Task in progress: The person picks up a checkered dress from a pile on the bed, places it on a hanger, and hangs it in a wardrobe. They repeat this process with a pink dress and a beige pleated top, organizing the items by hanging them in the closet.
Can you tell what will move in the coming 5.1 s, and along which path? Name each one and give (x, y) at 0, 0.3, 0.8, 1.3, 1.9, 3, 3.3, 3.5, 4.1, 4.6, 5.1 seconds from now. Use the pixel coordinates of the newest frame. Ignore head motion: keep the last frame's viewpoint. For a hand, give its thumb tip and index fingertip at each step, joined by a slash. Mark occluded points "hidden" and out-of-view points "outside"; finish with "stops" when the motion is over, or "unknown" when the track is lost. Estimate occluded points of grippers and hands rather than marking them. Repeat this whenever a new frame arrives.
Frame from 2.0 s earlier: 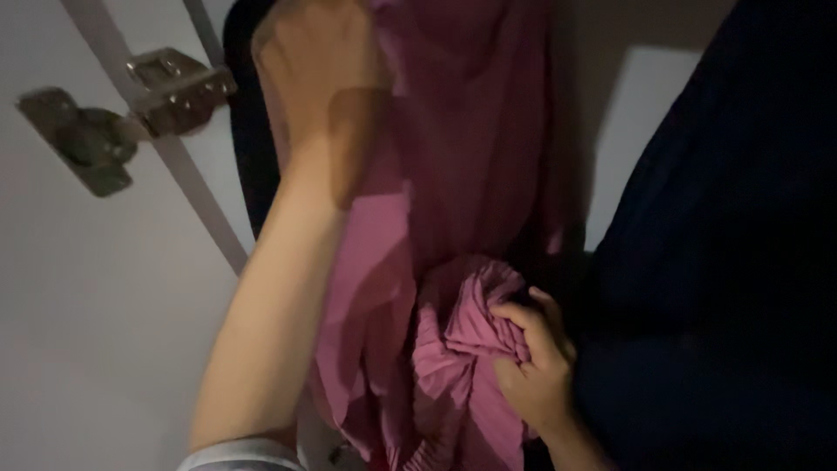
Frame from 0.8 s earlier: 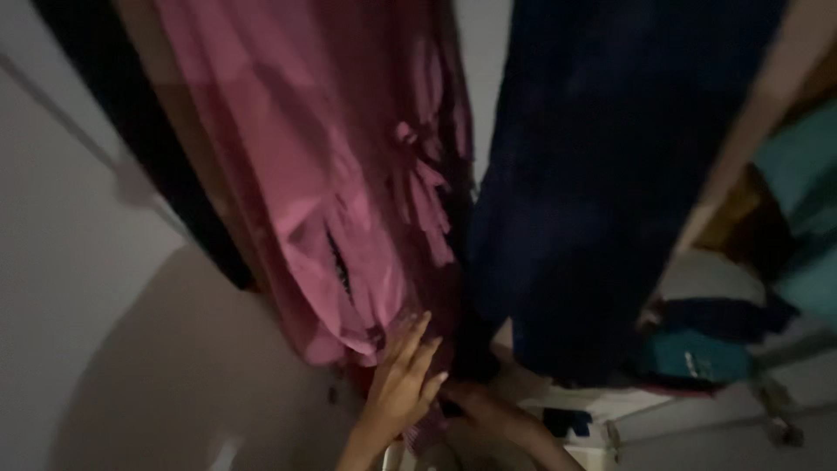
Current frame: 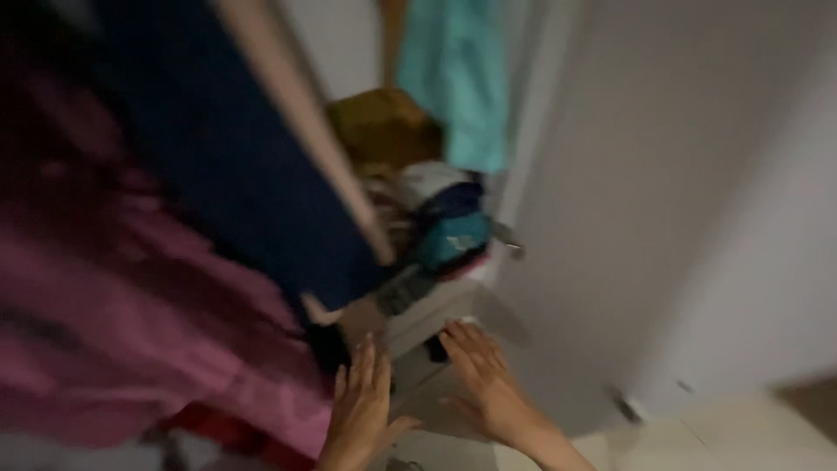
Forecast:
left hand: (417, 426)/(383, 349) (473, 432)/(462, 339) outside outside outside/(798, 441) outside outside outside outside outside outside
right hand: (443, 399)/(444, 335) (501, 412)/(524, 348) outside outside outside outside outside outside outside outside outside

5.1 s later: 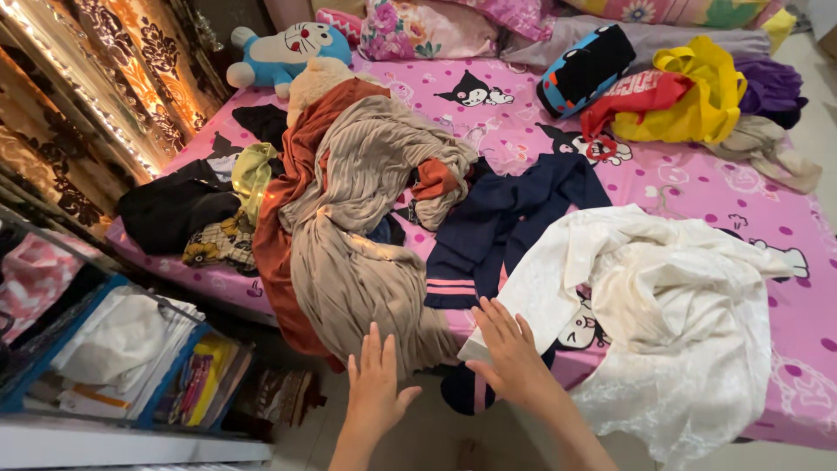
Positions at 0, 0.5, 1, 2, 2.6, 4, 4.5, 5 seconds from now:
beige pleated dress on a clear hanger: (351, 229) (351, 229) (351, 229) (368, 209) (379, 202) (432, 225) (443, 190) (415, 184)
left hand: (417, 392)/(389, 334) (412, 348)/(380, 299) (367, 260)/(345, 221) (344, 200)/(343, 190) (404, 184)/(402, 174) (387, 221)/(382, 218) (440, 213)/(436, 202) (405, 139)/(405, 130)
right hand: (470, 365)/(477, 310) (454, 304)/(457, 255) (405, 230)/(411, 188) (392, 197)/(398, 163) (428, 177)/(418, 169) (445, 247)/(441, 238) (478, 104)/(480, 93) (442, 180)/(432, 159)

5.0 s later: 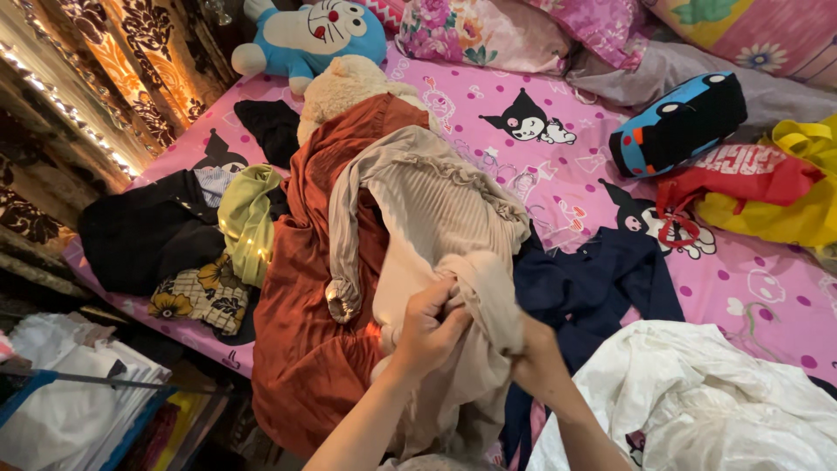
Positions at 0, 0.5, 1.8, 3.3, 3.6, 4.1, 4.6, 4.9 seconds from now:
beige pleated dress on a clear hanger: (451, 275) (528, 281) (467, 312) (445, 296) (427, 272) (413, 244) (424, 273) (421, 274)
left hand: (464, 309)/(467, 299) (456, 271)/(443, 223) (419, 303)/(412, 276) (387, 203)/(391, 194) (334, 171)/(337, 158) (227, 121)/(230, 115) (254, 160)/(251, 165) (262, 168)/(254, 173)
right hand: (503, 350)/(493, 318) (594, 371)/(594, 341) (520, 383)/(512, 348) (495, 386)/(492, 356) (499, 383)/(492, 356) (597, 435)/(580, 400) (522, 427)/(522, 380) (502, 430)/(516, 364)

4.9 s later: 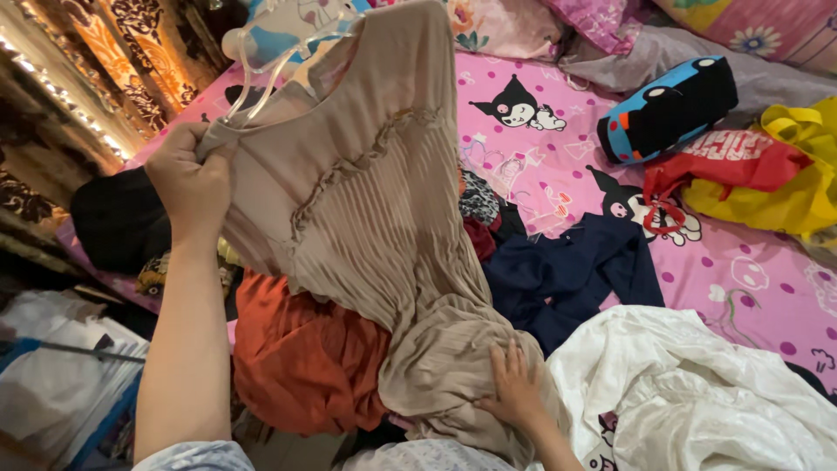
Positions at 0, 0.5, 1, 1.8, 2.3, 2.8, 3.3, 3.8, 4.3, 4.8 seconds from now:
beige pleated dress on a clear hanger: (386, 242) (380, 241) (328, 246) (259, 319) (286, 279) (289, 271) (291, 285) (289, 326) (248, 455) outside
left hand: (229, 135)/(222, 140) (217, 153)/(208, 155) (106, 171)/(100, 172) outside outside (2, 196)/outside (1, 225)/outside (37, 257)/(33, 260) outside outside
right hand: (477, 405)/(493, 343) (489, 383)/(477, 361) (506, 358)/(498, 325) (559, 386)/(555, 340) (435, 403)/(437, 371) (416, 391)/(440, 343) (438, 368)/(441, 358) (515, 404)/(523, 376) outside/(515, 450) outside

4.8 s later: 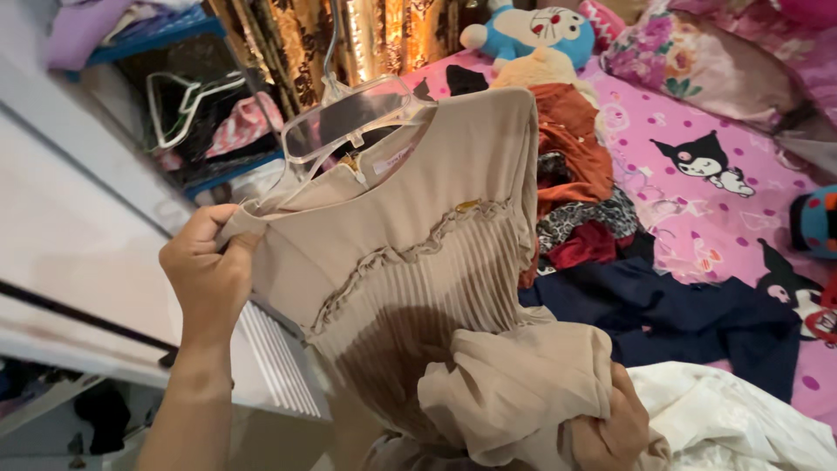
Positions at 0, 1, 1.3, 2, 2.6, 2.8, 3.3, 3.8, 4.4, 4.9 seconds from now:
beige pleated dress on a clear hanger: (425, 307) (247, 368) (164, 411) outside outside outside (204, 419) (160, 417) outside outside
left hand: (255, 218)/(249, 215) outside outside outside outside outside outside outside outside outside
right hand: (572, 392)/(574, 364) (336, 443)/(318, 423) (300, 451)/(288, 435) (160, 297)/(142, 235) (239, 251)/(229, 216) (261, 227)/(264, 187) (389, 345)/(381, 340) (350, 344)/(330, 321) (297, 370)/(273, 333) (277, 364)/(254, 351)

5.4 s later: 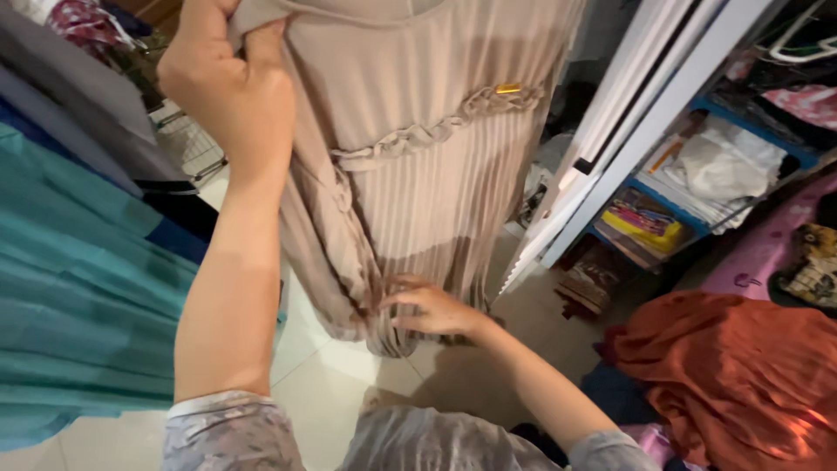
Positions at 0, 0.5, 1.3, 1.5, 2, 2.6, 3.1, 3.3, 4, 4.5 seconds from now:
beige pleated dress on a clear hanger: (412, 196) (397, 199) (341, 205) (332, 204) (301, 227) (287, 212) (271, 219) (253, 220) (221, 210) (228, 194)
left hand: (270, 3)/outside (219, 11)/(193, 23) (130, 87)/(117, 75) (136, 85)/(123, 80) (125, 100)/(118, 101) (111, 123)/(100, 120) (116, 146)/(108, 138) (106, 154)/(100, 145) (109, 173)/(106, 160) (129, 166)/(125, 154)
right hand: (393, 326)/(381, 305) (435, 274)/(459, 241) (422, 267)/(421, 255) (439, 262)/(431, 252) (402, 303)/(400, 305) (421, 283)/(416, 270) (355, 301)/(359, 254) (343, 296)/(340, 253) (301, 248)/(294, 208) (310, 230)/(297, 191)

